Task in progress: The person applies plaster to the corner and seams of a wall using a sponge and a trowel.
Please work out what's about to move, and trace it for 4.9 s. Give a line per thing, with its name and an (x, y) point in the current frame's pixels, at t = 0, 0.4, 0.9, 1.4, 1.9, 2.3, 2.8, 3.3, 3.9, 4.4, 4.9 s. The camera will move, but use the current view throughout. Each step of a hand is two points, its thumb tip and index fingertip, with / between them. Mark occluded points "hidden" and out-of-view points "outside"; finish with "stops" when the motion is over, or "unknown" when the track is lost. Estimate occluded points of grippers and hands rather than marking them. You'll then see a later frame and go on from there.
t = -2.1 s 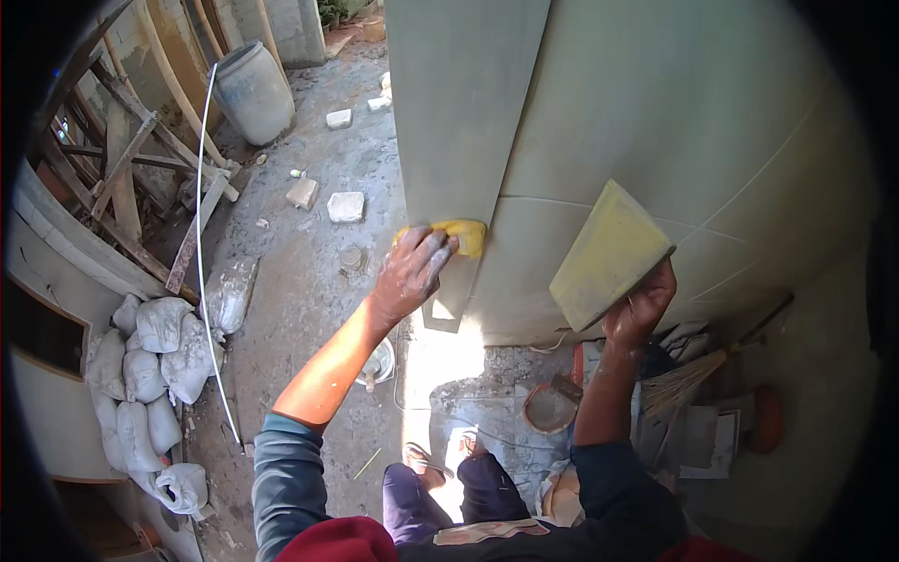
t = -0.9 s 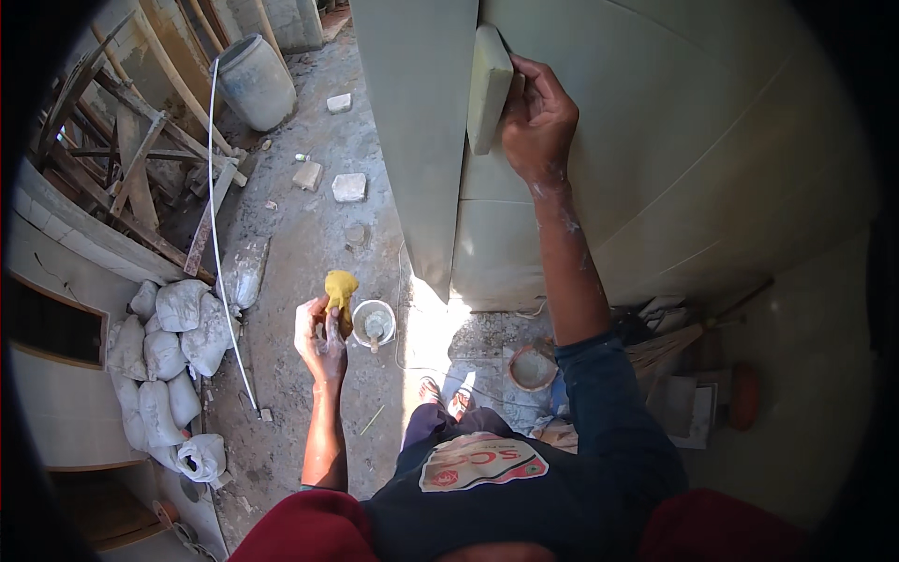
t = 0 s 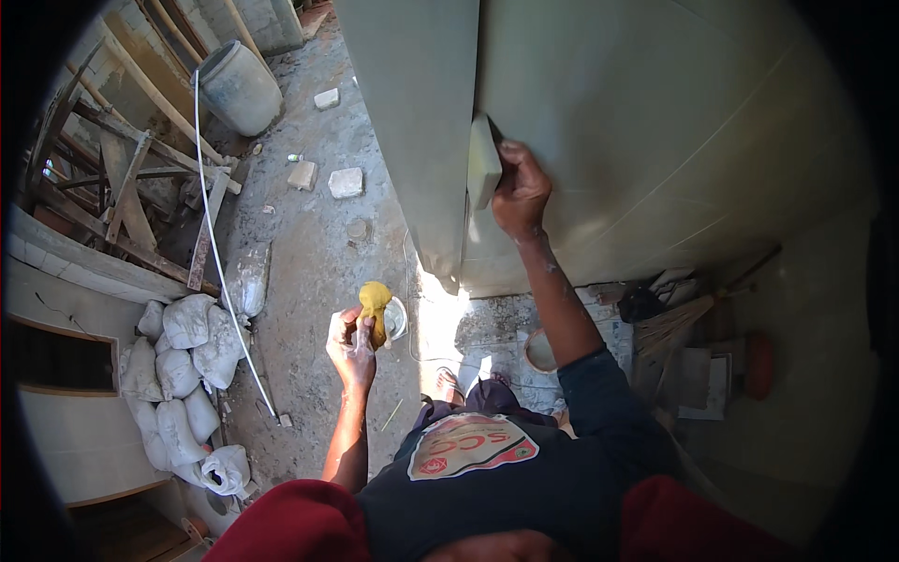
yellow sponge: (374, 306) (336, 15) (442, 211) (467, 330) (443, 420) (462, 412) (468, 402) (450, 421) (466, 410) (462, 407) (462, 417)
rectangular foam float trowel: (483, 162) (513, 273) (596, 337) (554, 267) (487, 205) (481, 273) (487, 223) (482, 243) (481, 254) (490, 239) (475, 255)
left hand: (366, 314)/(362, 307) (318, 26)/outside (430, 220)/(440, 210) (463, 336)/(459, 332) (440, 432)/(437, 426) (456, 424)/(455, 418) (463, 411)/(460, 409) (446, 430)/(443, 426) (461, 419)/(458, 414) (457, 418)/(454, 413) (458, 427)/(455, 423)
right hand: (490, 162)/(494, 146) (522, 267)/(517, 254) (604, 329)/(602, 317) (562, 258)/(558, 241) (502, 204)/(495, 189) (489, 265)/(484, 258) (505, 224)/(490, 210) (499, 242)/(488, 227) (494, 254)/(481, 239) (504, 224)/(489, 208) (488, 251)/(478, 241)

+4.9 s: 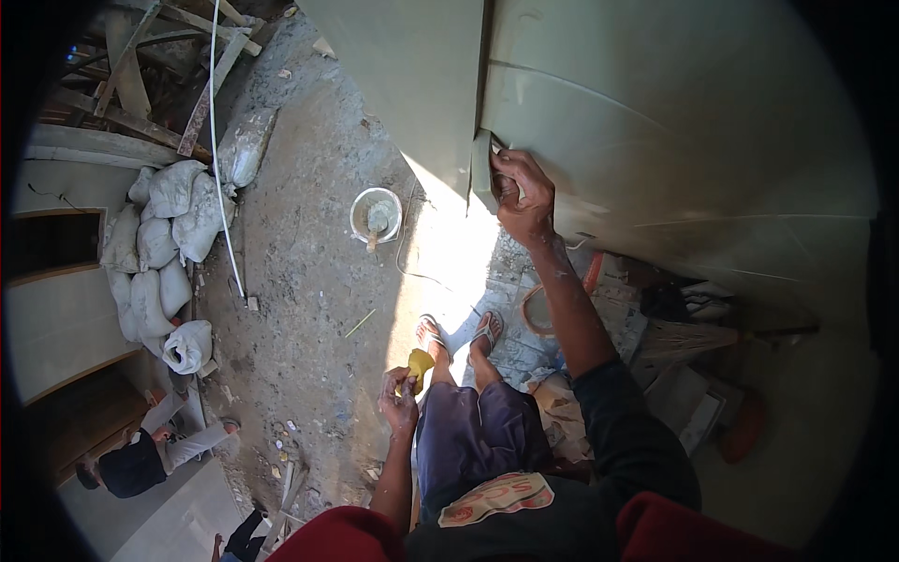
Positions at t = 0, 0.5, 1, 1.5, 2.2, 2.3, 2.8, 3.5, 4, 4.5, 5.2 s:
yellow sponge: (419, 365) (414, 383) (430, 359) (354, 145) (445, 118) (442, 160) (352, 308) (340, 271) (359, 149) hidden (429, 138)
rectangular foam float trowel: (485, 171) (482, 224) (513, 147) (632, 286) (621, 255) (618, 174) (499, 93) hidden (483, 201) (558, 281) (547, 324)
left hand: (411, 376)/(409, 370) (407, 391)/(405, 385) (419, 367)/(417, 361) (333, 169)/(324, 153) (433, 126)/(428, 120) (435, 168)/(428, 163) (348, 319)/(345, 315) (333, 284)/(331, 279) (334, 142)/(351, 115) unknown
right hand: (506, 171)/(493, 153) (492, 212)/(485, 198) (537, 126)/(528, 93) (657, 258)/(649, 243) (642, 228)/(639, 201) (643, 152)/(643, 105) (525, 120)/(506, 85) unknown

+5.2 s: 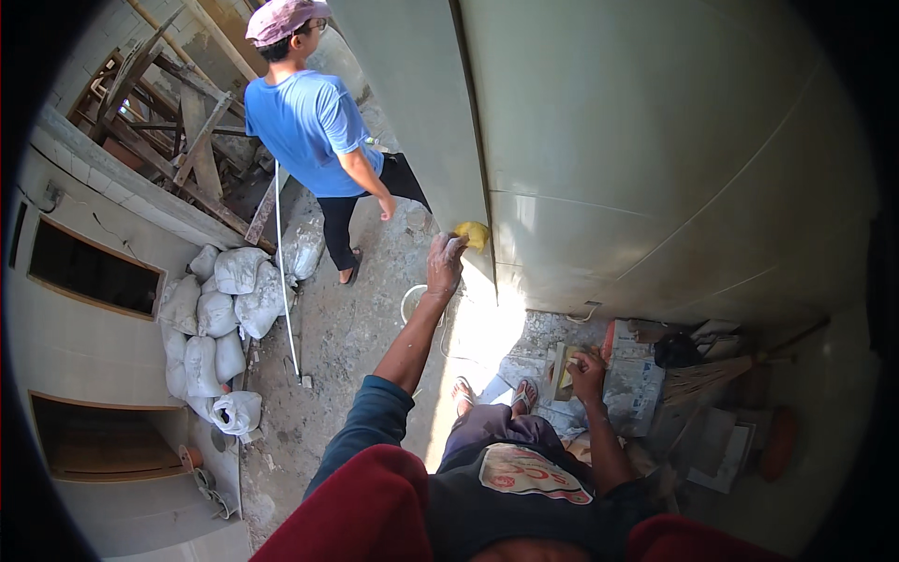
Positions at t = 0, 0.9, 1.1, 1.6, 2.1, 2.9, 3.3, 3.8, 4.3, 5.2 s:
yellow sponge: (471, 235) (438, 110) (442, 147) (471, 176) (441, 320) (454, 235) (462, 181) (485, 327) (448, 396) (428, 396)
rectangular foam float trowel: (566, 371) (578, 357) (579, 361) (573, 350) (528, 142) (549, 304) (579, 344) (531, 320) (490, 400) (506, 379)
left hand: (461, 242)/(464, 234) (437, 138)/(445, 102) (442, 169)/(445, 138) (465, 197)/(477, 167) (442, 328)/(438, 311) (423, 131)/(423, 102) (453, 197)/(461, 180) (477, 334)/(480, 322) (450, 388)/(447, 380) (427, 385)/(426, 385)
right hand: (567, 361)/(572, 352) (584, 344)/(589, 334) (581, 347)/(586, 337) (576, 338)/(582, 326) (542, 133)/(538, 108) (557, 295)/(551, 279) (586, 341)/(586, 327) (540, 326)/(539, 312) (500, 395)/(502, 389) (520, 376)/(521, 372)

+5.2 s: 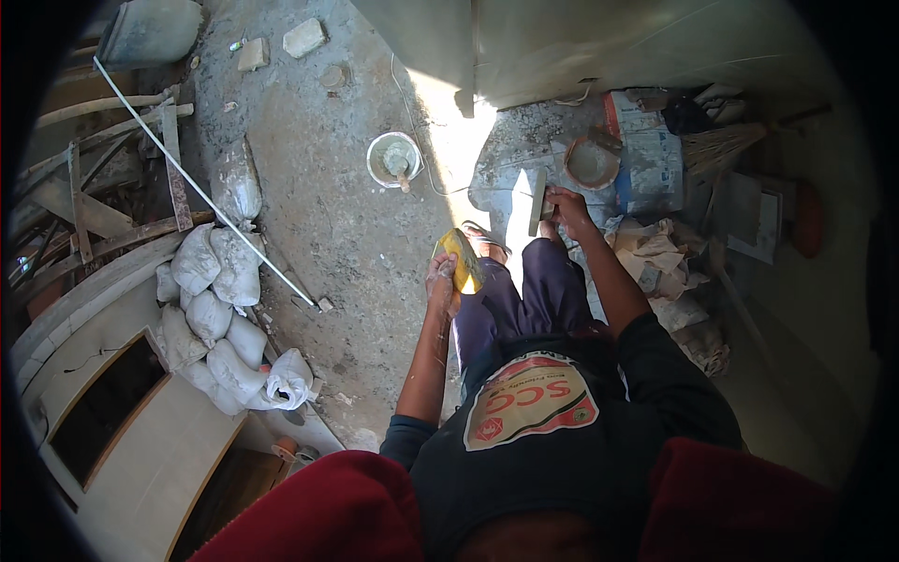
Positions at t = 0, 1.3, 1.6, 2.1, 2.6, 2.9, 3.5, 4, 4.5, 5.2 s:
yellow sponge: (459, 261) outside hidden hidden hidden hidden (475, 28) outside (500, 44) (485, 81)
rectangular foam float trowel: (538, 202) (588, 166) stops
left hand: (452, 251)/(450, 249) (454, 106)/(448, 76) (388, 131)/(398, 113) (374, 145)/(387, 134) (390, 154)/(406, 143) (401, 163)/(418, 153) (440, 212)/(451, 202) (467, 229)/(478, 219) (451, 195)/(459, 193) (444, 143)/(447, 137)
right hand: (547, 189)/(543, 184) (550, 8)/outside unknown

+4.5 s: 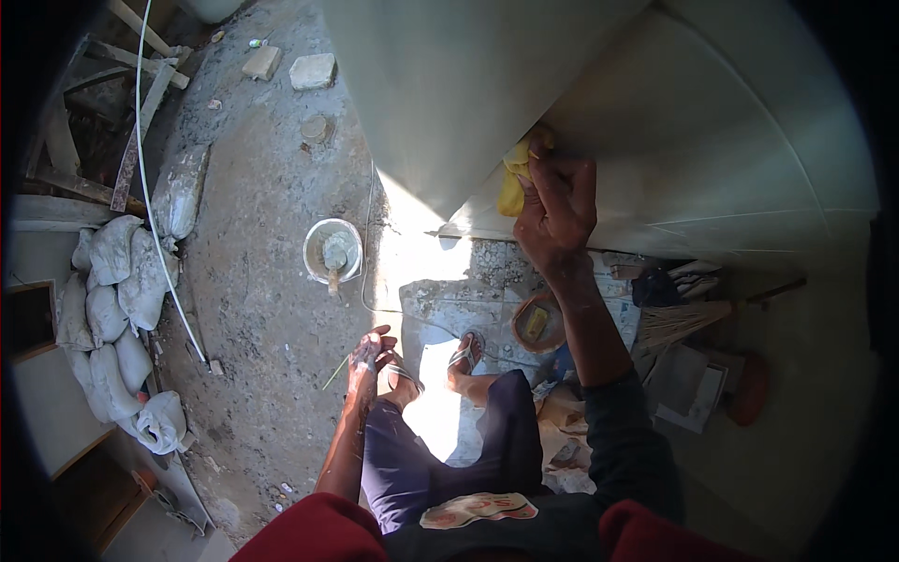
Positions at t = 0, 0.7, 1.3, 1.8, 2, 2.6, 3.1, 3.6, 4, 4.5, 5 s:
yellow sponge: (515, 176) (464, 203) (531, 151) (521, 130) (519, 133) (518, 136) (510, 147) (500, 154) (505, 148) (494, 163) (499, 155)
left hand: (374, 330)/(385, 326) (390, 255)/(396, 247) (377, 249)/(379, 241) (383, 251)/(384, 245) (387, 250)/(390, 244) stops
right hand: (525, 167)/(525, 140) (477, 214)/(467, 196) (541, 137)/(554, 140) (535, 116)/(554, 101) (534, 117)/(553, 101) (529, 107)/(542, 128) (525, 127)/(538, 123) (512, 134)/(523, 126) (520, 128)/(530, 136) (506, 142)/(511, 130) (510, 133)/(515, 118)

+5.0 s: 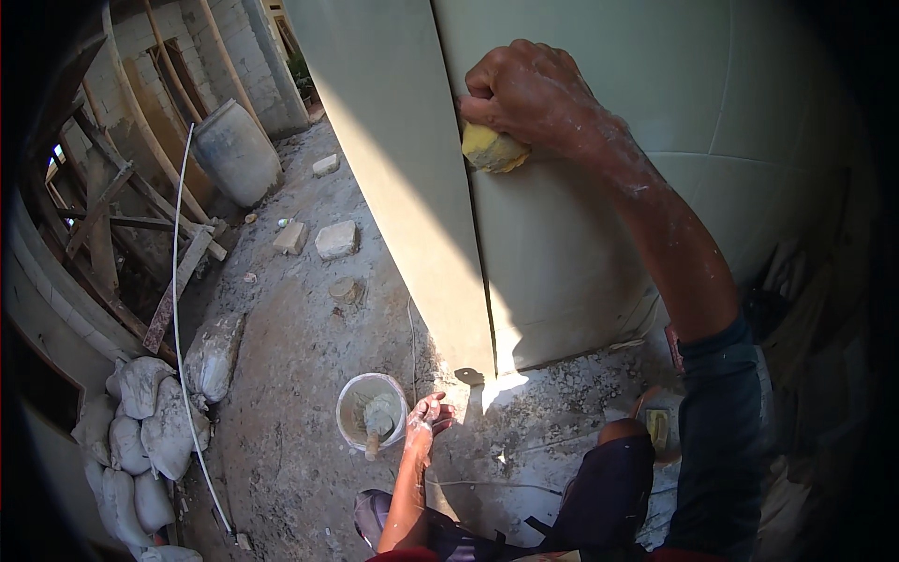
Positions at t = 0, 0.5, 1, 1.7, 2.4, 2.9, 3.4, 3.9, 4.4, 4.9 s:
yellow sponge: (493, 146) (498, 177) (497, 226) (494, 236) (495, 244) (499, 233) (492, 209) (496, 225) (496, 261) (492, 171)
right hand: (485, 102)/(485, 94) (496, 142)/(509, 153) (487, 181)/(509, 189) (486, 197)/(507, 204) (485, 209)/(508, 216) (492, 202)/(513, 209) (484, 174)/(507, 182) (483, 186)/(506, 192) (484, 231)/(502, 231) (491, 137)/(505, 134)

